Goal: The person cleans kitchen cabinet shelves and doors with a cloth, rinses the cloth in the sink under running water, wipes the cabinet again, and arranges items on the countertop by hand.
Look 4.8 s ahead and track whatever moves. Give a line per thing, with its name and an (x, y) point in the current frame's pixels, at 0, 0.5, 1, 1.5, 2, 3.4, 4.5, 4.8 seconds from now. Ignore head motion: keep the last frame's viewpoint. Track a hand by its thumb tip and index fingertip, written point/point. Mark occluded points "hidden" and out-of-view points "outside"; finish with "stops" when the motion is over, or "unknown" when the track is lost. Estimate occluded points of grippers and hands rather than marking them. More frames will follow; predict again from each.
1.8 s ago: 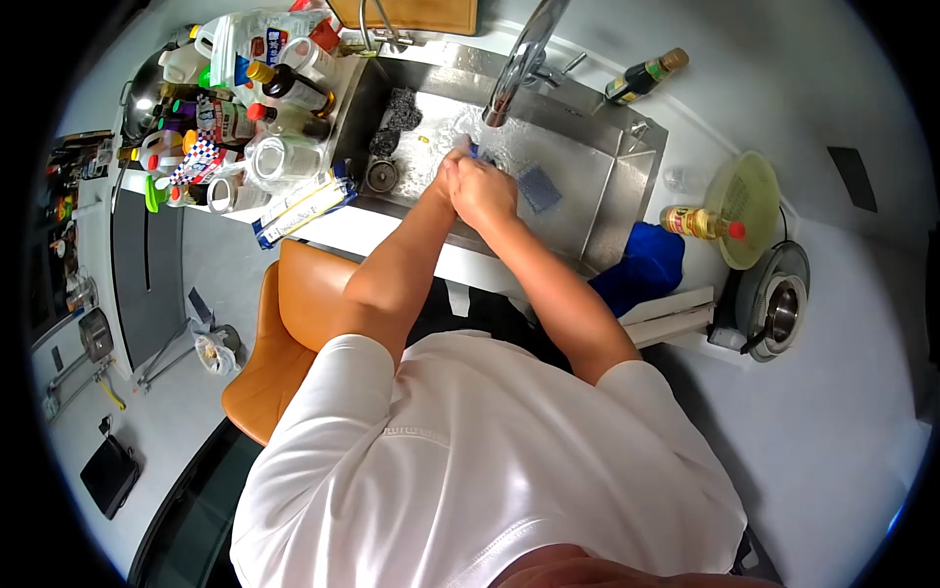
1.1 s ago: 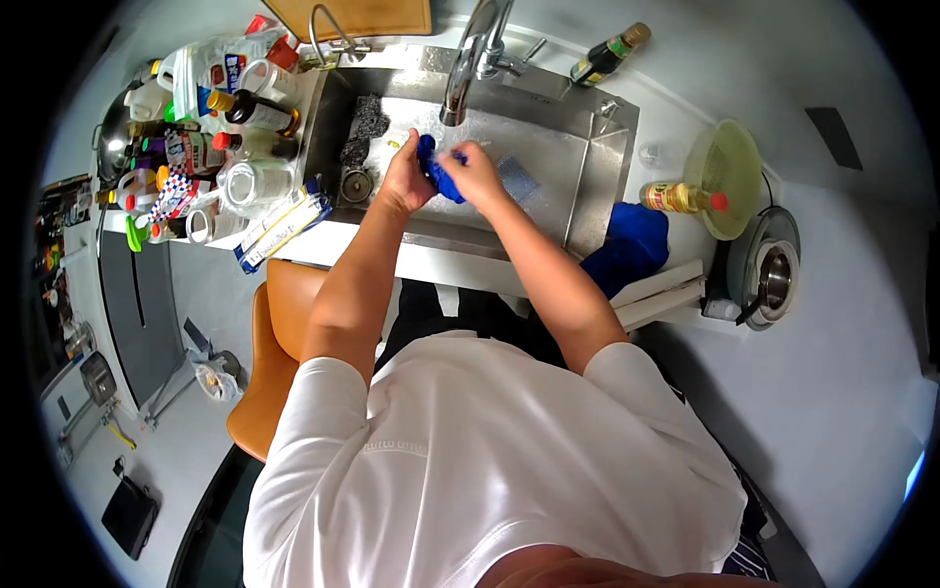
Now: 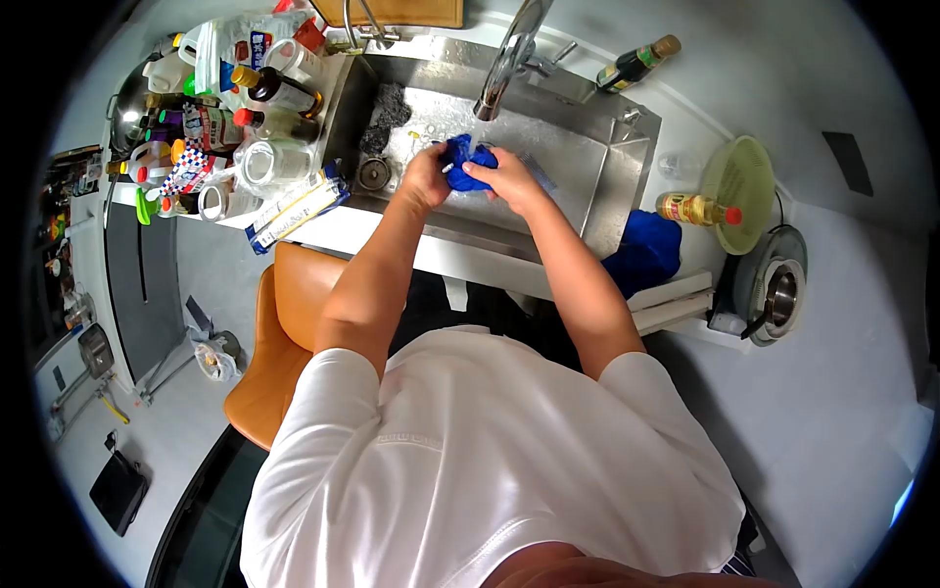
blue cleaning cloth: (467, 163) (457, 154) (476, 164) (455, 148) (475, 154) (484, 154) (505, 188) (505, 184)
left hand: (443, 143)/(462, 143) (450, 122)/(476, 143) (463, 132)/(478, 142) (447, 130)/(467, 132) (441, 139)/(465, 145) (463, 144)/(477, 137) (492, 178)/(517, 160) (502, 186)/(501, 174)
right hand: (464, 162)/(469, 167) (432, 171)/(461, 172) (491, 124)/(481, 134) (435, 147)/(458, 144) (472, 127)/(470, 136) (496, 125)/(493, 119) (488, 199)/(492, 202) (506, 194)/(509, 182)

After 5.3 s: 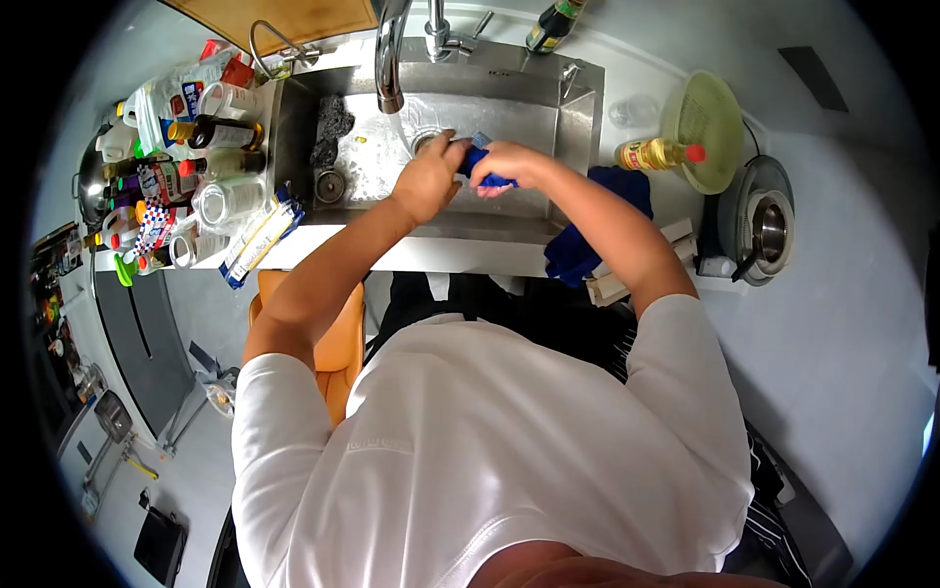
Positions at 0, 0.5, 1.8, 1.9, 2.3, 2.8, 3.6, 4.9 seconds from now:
blue cleaning cloth: (482, 165) (477, 164) (390, 222) (359, 239) (334, 241) (262, 303) (140, 386) hidden
left hand: (458, 181)/(460, 142) (463, 167)/(464, 157) (410, 259)/(406, 257) (385, 261)/(385, 270) (330, 269)/(309, 248) (275, 329)/(269, 307) (148, 399)/(143, 376) unknown
right hand: (473, 183)/(476, 185) (470, 189)/(480, 185) (447, 149)/(441, 137) (396, 209)/(381, 194) (343, 239)/(340, 217) (263, 303)/(262, 282) (150, 398)/(132, 375) unknown

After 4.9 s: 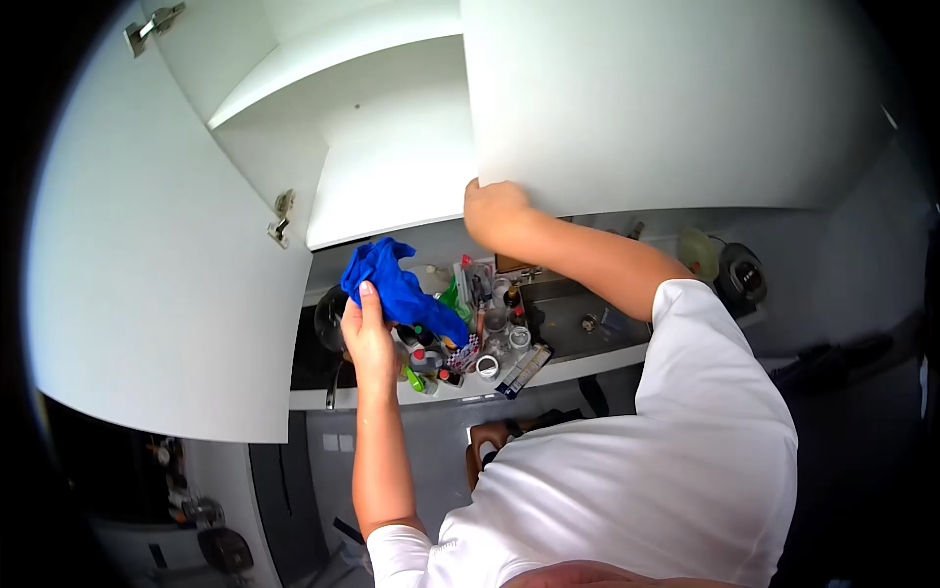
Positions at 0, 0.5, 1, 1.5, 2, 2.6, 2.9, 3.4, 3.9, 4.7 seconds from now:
blue cleaning cloth: (397, 287) (422, 276) (526, 277) (517, 288) (521, 316) (503, 324) (436, 255) (473, 331) (484, 295) (423, 4)
white cabinet door: (661, 103) (737, 184) (836, 101) stops
left hand: (364, 283)/(383, 272) (396, 255)/(422, 252) (506, 244)/(529, 255) (477, 249)/(454, 279) (448, 265)/(465, 273) (439, 323)/(431, 279) (387, 248)/(375, 239) (491, 277)/(489, 267) (437, 263)/(468, 266) outside
right hand: (487, 214)/(480, 175) (591, 372)/(605, 352) (653, 377)/(670, 364) (559, 273)/(569, 280) (556, 253)/(545, 233) (553, 306)/(547, 271) (504, 321)/(513, 309) (484, 264)/(475, 231) (513, 257)/(513, 262) outside

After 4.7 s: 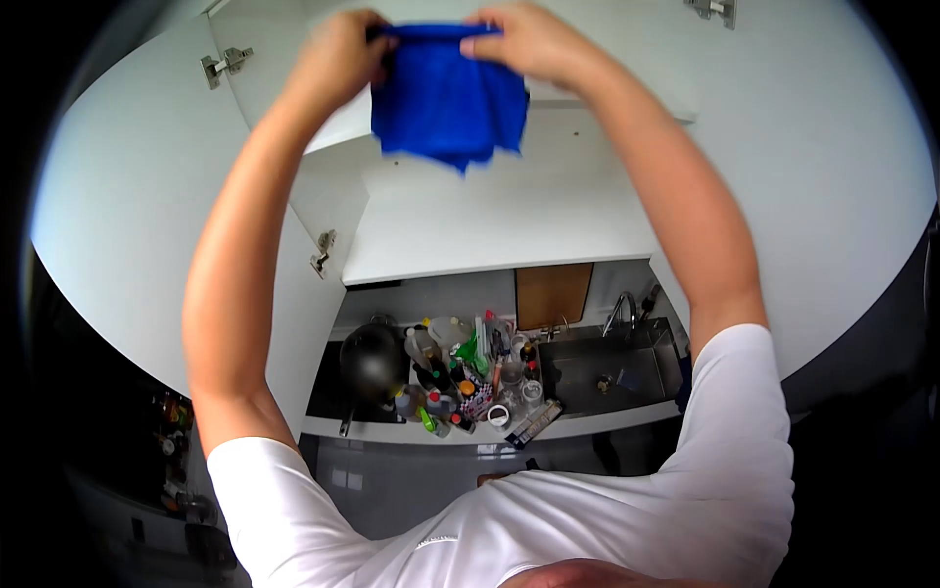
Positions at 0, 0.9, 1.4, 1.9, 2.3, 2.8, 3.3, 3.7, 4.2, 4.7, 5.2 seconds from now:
blue cleaning cloth: (446, 94) (383, 101) (507, 85) (332, 106) (323, 115) (320, 130) (440, 88) (628, 91) (628, 87) (394, 93) (548, 68)
left hand: (393, 38)/(390, 39) (302, 128)/(301, 132) (299, 149)/(299, 150) (293, 158)/(294, 142) (289, 163)/(282, 139) (276, 154)/(266, 137) (318, 133)/(316, 131) (329, 128)/(324, 130) (321, 130)/(315, 138) (324, 136)/(317, 131) (319, 134)/(310, 130)
right hand: (459, 49)/(460, 40) (353, 105)/(379, 86) (472, 86)/(491, 68) (304, 114)/(317, 100) (292, 126)/(308, 108) (285, 142)/(299, 122) (409, 93)/(427, 104) (575, 78)/(582, 76) (601, 75)/(619, 71) (367, 101)/(378, 88) (509, 65)/(521, 65)

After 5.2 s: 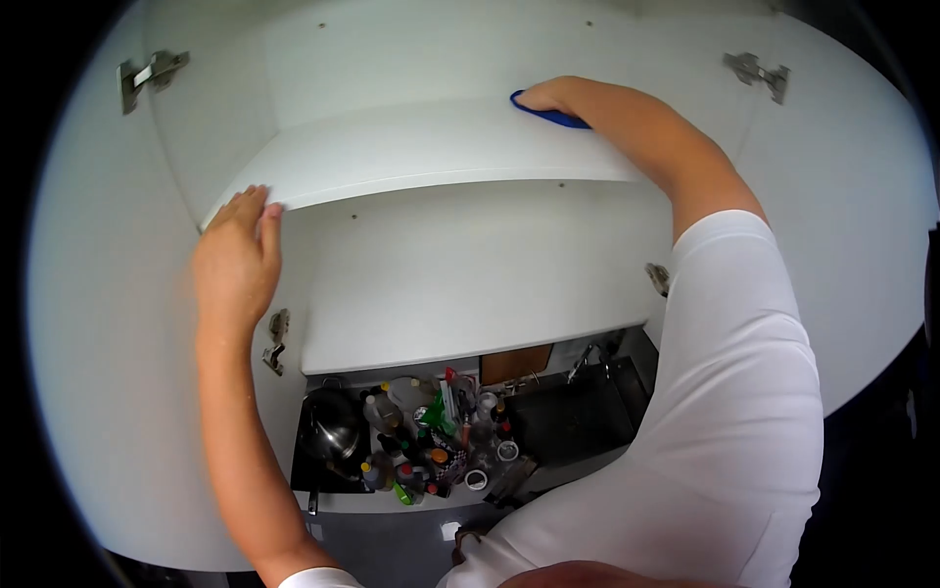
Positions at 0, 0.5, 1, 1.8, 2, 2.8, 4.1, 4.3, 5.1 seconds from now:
blue cleaning cloth: (546, 112) (391, 146) (362, 171) (530, 146) (412, 141) (492, 156) (425, 152) (530, 149) (508, 137)
left hand: (267, 203)/(254, 191) (261, 208)/(262, 190) (262, 206)/(263, 192) (254, 222)/(255, 195) (250, 226)/(253, 202) (255, 226)/(254, 195) stops
right hand: (503, 105)/(512, 105) (349, 156)/(346, 137) (328, 187)/(321, 157) (486, 141)/(487, 129) (364, 154)/(374, 131) (456, 158)/(459, 160) (412, 156)/(422, 158) (494, 149)/(496, 153) (485, 140)/(484, 142)

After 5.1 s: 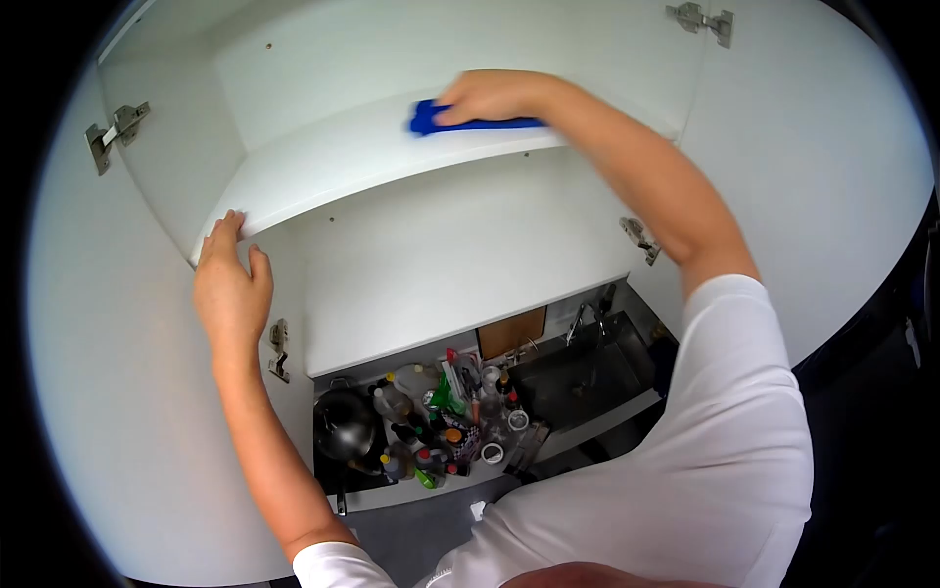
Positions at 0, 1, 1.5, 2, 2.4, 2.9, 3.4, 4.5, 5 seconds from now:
blue cleaning cloth: (463, 119) (263, 203) (465, 110) (386, 112) (234, 197) (181, 104) (204, 66) (440, 7) (578, 64)
left hand: (246, 246)/(236, 213) (236, 247)/(236, 220) (232, 245)/(232, 217) (228, 254)/(227, 223) (232, 260)/(229, 232) (231, 260)/(232, 234) (235, 266)/(232, 235) (251, 250)/(235, 225) (249, 253)/(232, 228)
right hand: (441, 125)/(441, 127) (254, 207)/(274, 201) (462, 115)/(474, 124) (355, 112)/(368, 120) (218, 211)/(220, 206) (171, 68)/(176, 67) (193, 70)/(197, 61) (442, 7)/outside (585, 61)/(583, 54)

